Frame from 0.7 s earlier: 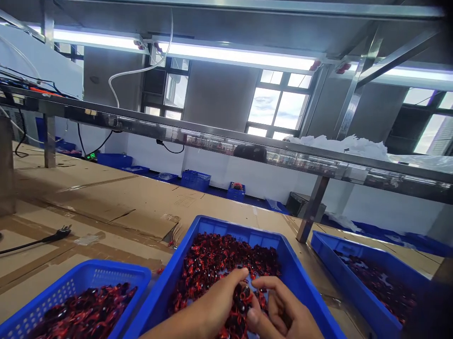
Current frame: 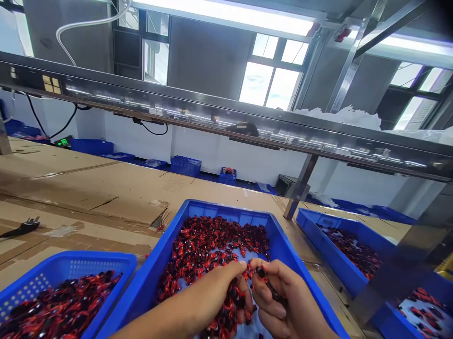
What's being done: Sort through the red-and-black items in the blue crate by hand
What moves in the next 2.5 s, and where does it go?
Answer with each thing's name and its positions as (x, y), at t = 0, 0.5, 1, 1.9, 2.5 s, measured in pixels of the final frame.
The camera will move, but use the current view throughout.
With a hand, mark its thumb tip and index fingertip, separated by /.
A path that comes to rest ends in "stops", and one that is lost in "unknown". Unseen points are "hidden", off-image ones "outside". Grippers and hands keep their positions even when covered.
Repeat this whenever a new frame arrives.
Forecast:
handful of red-and-black plastic parts: (229, 305) (226, 296) stops
small bunch of red-and-black plastic parts: (273, 290) (270, 287) (267, 283) (263, 304) (262, 301)
left hand: (240, 261)/(252, 308) (236, 246)/(249, 284) (236, 243)/(244, 284) (237, 245)/(243, 288) (236, 244)/(241, 283)
right hand: (262, 263)/(253, 272) (252, 273)/(257, 284) (242, 277)/(242, 278) (239, 293)/(236, 293) (247, 291)/(240, 284)

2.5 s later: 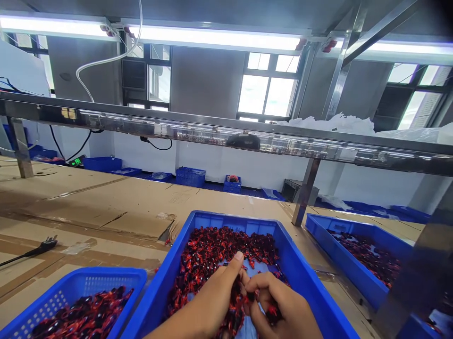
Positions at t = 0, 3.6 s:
small bunch of red-and-black plastic parts: (272, 312) (270, 289)
left hand: (243, 253)/(250, 293) (251, 260)/(256, 311)
right hand: (257, 301)/(249, 294) (253, 287)/(251, 273)

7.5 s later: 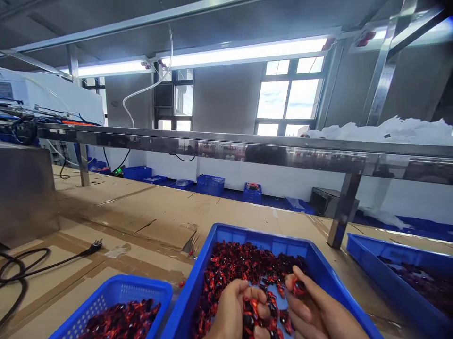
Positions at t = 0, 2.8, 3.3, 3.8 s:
handful of red-and-black plastic parts: (251, 315) hidden hidden (269, 337)
small bunch of red-and-black plastic parts: (301, 290) hidden (341, 329) hidden
left hand: (248, 283)/(265, 296) (284, 294)/(297, 327) (267, 275)/(284, 299) (268, 291)/(289, 315)

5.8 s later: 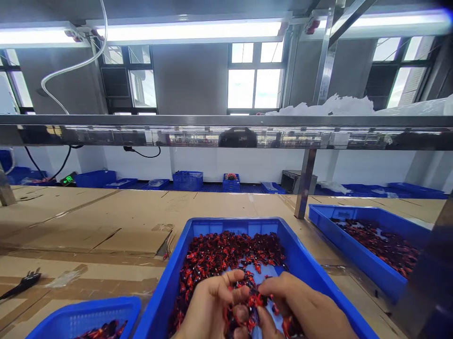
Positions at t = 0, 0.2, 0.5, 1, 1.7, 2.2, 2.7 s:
handful of red-and-black plastic parts: (234, 316) (244, 315) (241, 316) (240, 295) (232, 297) hidden hidden
small bunch of red-and-black plastic parts: hidden hidden hidden (284, 277) (285, 289) (280, 287) (276, 286)
left hand: (237, 302)/(241, 273) (238, 338)/(248, 287) (241, 318)/(236, 270) (247, 282)/(242, 268) (235, 263)/(241, 288) unknown

